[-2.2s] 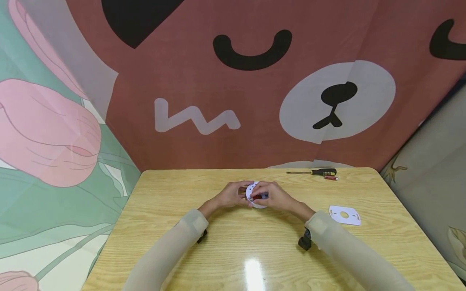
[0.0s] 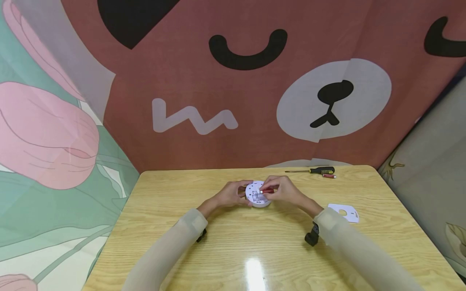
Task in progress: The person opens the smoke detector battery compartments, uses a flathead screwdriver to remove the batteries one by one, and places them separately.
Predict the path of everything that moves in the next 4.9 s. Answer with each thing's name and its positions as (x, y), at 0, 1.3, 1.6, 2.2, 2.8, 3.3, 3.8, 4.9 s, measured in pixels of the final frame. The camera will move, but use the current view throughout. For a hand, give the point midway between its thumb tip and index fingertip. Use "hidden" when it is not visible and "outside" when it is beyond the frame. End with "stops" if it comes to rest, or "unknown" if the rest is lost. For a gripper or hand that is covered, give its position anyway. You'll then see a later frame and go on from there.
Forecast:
red battery: (267, 192) (297, 184) (305, 181) (318, 178) (328, 177) (332, 181) (332, 184) (330, 180)
right hand: (264, 194) (295, 186) (302, 183) (316, 179) (326, 179) (330, 184) stops

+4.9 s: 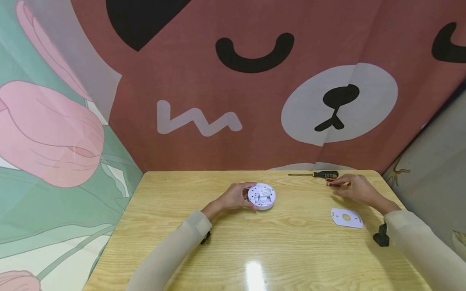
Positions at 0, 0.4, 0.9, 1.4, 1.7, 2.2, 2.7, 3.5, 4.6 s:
white mounting plate: (347, 217) (347, 217) (347, 217) (347, 217) (346, 217) (346, 217) (345, 216) (335, 209) (311, 196)
right hand: (335, 189) (338, 190) (340, 200) (341, 214) (344, 218) (344, 220) (344, 220) (335, 213) (312, 198)

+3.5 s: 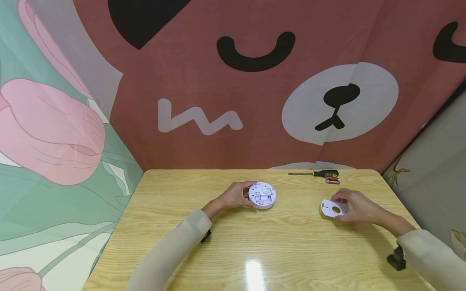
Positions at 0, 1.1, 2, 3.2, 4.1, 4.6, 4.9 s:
white mounting plate: (335, 209) (311, 195) (293, 190) (271, 188) (263, 191) stops
right hand: (335, 212) (312, 197) (294, 192) (273, 191) (265, 194) stops

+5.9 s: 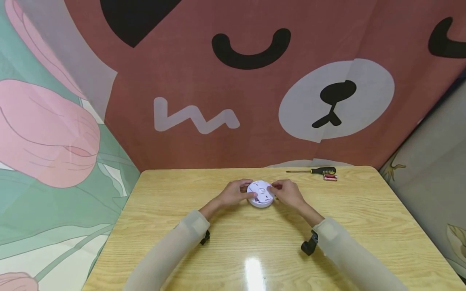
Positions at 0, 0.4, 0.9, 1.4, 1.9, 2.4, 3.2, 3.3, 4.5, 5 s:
round white smoke detector: (260, 195) (260, 195) (261, 195) (261, 195) (260, 196) (261, 196) (261, 194) (262, 192) (264, 183) (265, 184)

